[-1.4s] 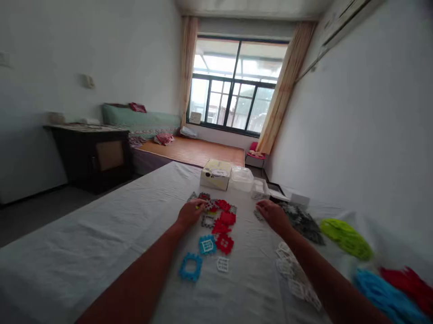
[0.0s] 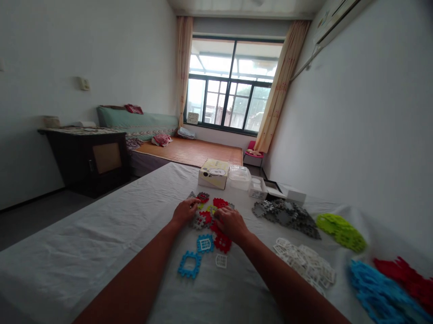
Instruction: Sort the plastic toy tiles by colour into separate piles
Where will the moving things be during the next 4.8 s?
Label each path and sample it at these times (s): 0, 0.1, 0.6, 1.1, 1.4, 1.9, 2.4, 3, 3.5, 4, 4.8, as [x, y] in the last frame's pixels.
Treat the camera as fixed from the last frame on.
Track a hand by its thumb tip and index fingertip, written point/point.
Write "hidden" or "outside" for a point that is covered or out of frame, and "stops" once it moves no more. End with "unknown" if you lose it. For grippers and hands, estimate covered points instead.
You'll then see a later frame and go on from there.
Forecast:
gray lattice tile: [212, 211] [224, 208] [263, 206] hidden hidden hidden hidden hidden hidden hidden hidden
gray square tile: [199, 221] [199, 221] [199, 221] [193, 223] [214, 208] [271, 208] hidden hidden hidden hidden hidden
gray toy tile: hidden hidden hidden hidden hidden hidden [235, 207] [254, 200] [269, 207] hidden hidden
gray frame tile: [203, 195] [203, 195] [203, 195] [203, 195] [203, 195] [203, 195] [203, 195] [203, 195] [203, 195] [203, 195] [229, 196]
right hand: [216, 220]/[215, 218] [226, 212]/[224, 210] [269, 201]/[267, 197] [195, 233]/[195, 223] [215, 214]/[212, 210] [277, 206]/[275, 204] [233, 207]/[231, 201] [255, 199]/[255, 195] [275, 202]/[273, 197] [228, 207]/[224, 206] [234, 196]/[232, 194]

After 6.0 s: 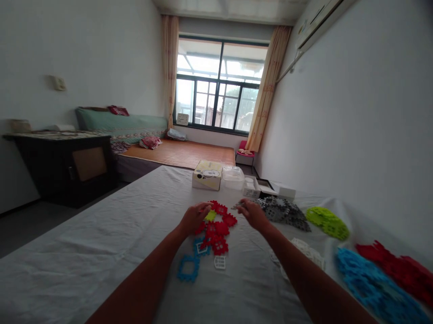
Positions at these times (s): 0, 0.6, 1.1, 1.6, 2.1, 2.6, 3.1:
red toy tile: [222, 229] [226, 238] [225, 237] [330, 233] hidden hidden hidden
red toy tile: [212, 232] [212, 232] [212, 232] [212, 232] [212, 232] [223, 240] [243, 229]
left hand: [210, 208]/[214, 207] [215, 220]/[219, 217] [210, 213]/[213, 215] [211, 213]/[213, 213] [211, 214]/[212, 212] [213, 218]/[215, 219] [212, 217]/[214, 217]
right hand: [239, 207]/[239, 206] [227, 243]/[222, 235] [229, 249]/[227, 243] [350, 250]/[344, 242] [415, 251]/[409, 241] [234, 253]/[229, 235] [249, 240]/[249, 224]

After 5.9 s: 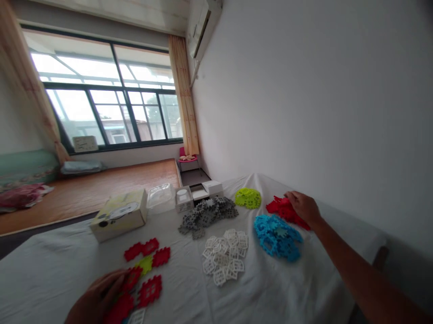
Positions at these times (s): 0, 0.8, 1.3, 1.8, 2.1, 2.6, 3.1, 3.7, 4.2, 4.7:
gray frame tile: hidden hidden [200, 286] [200, 286] [200, 286] [194, 249] hidden hidden hidden hidden
red window tile: [150, 291] [158, 294] [219, 260] [290, 209] hidden hidden hidden hidden hidden hidden
red square tile: [161, 257] [161, 257] [161, 257] [161, 257] [161, 257] [161, 257] [160, 262] [245, 212] [280, 206] hidden
red window tile: [131, 278] [131, 278] [131, 278] [131, 278] [131, 278] [131, 278] [131, 278] [131, 278] [131, 278] [126, 303]
right hand: [287, 196]/[285, 199] [157, 312]/[150, 291] [225, 268]/[217, 255] [290, 208]/[291, 203] [224, 260]/[218, 249] [198, 260]/[188, 248] [160, 274]/[156, 260] [248, 221]/[247, 212] [279, 208]/[278, 202] [155, 301]/[148, 287]

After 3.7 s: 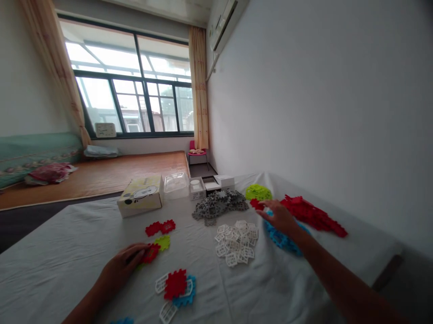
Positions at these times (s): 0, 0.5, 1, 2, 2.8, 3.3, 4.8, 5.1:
red square tile: [257, 205] [292, 203] hidden hidden hidden hidden hidden hidden
red window tile: [150, 253] [150, 253] [149, 269] [292, 201] hidden hidden hidden hidden
solid red tile: [176, 283] [176, 283] [176, 283] [176, 283] [170, 288] [249, 211] hidden hidden
red window tile: [168, 227] [168, 227] [168, 227] [168, 227] [168, 227] [168, 227] [180, 235] [251, 201]
right hand: [260, 213]/[259, 205] [290, 205]/[290, 199] [175, 269]/[169, 257] [292, 203]/[291, 197] [171, 304]/[155, 283] [248, 218]/[245, 209] [180, 246]/[181, 236] [253, 209]/[253, 205]

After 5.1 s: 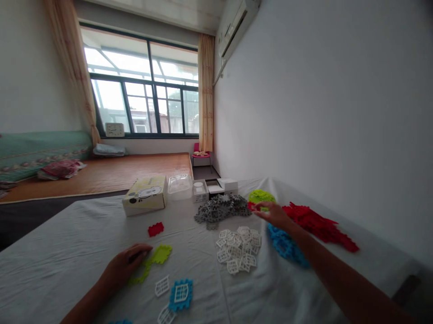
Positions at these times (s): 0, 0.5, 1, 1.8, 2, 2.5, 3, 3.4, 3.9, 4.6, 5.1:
solid red tile: [156, 229] [156, 229] [157, 232] [272, 203] [307, 203] hidden hidden hidden hidden hidden hidden
solid lime green tile: [161, 255] [161, 255] [161, 255] [161, 255] [161, 255] [161, 255] [178, 249] [259, 200] hidden hidden hidden
lime green frame tile: [140, 273] [140, 273] [140, 273] [140, 273] [140, 273] [140, 273] [140, 273] [140, 273] [140, 273] [199, 231] [250, 203]
left hand: [148, 252]/[153, 250] [149, 251]/[153, 249] [138, 254]/[148, 247] [146, 252]/[151, 249] [146, 250]/[151, 247] [145, 252]/[151, 250] [144, 254]/[150, 252] [147, 251]/[152, 250] [145, 249]/[151, 246] [144, 251]/[149, 248] [146, 248]/[151, 246]
right hand: [256, 215]/[256, 211] [273, 203]/[271, 201] [159, 241]/[154, 233] [270, 208]/[271, 204] [303, 205]/[308, 202] [200, 250]/[196, 242] [183, 254]/[173, 245] [260, 207]/[257, 200] [192, 247]/[189, 243] [205, 237]/[194, 226] [241, 210]/[239, 206]

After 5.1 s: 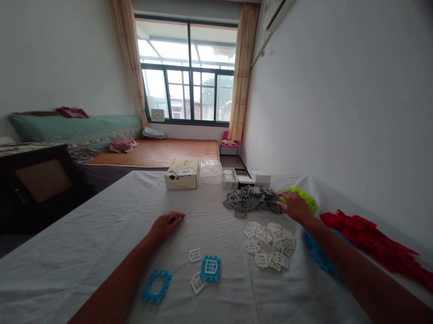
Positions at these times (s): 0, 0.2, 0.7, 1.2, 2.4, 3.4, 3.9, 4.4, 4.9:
blue square tile: [211, 268] [211, 268] [209, 254] hidden hidden hidden hidden hidden hidden
white window piece: [211, 266] [211, 266] [212, 251] hidden hidden hidden hidden hidden hidden
white window piece: [195, 256] [195, 256] [195, 256] [195, 256] [195, 256] [195, 256] [195, 256] [231, 234] hidden
right hand: [273, 204]/[271, 199] [227, 258]/[220, 241] [216, 269]/[208, 243] [232, 250]/[212, 236] [225, 259]/[216, 255] [205, 283]/[201, 283] [222, 250]/[215, 240] [232, 240]/[226, 241] outside/[151, 288]

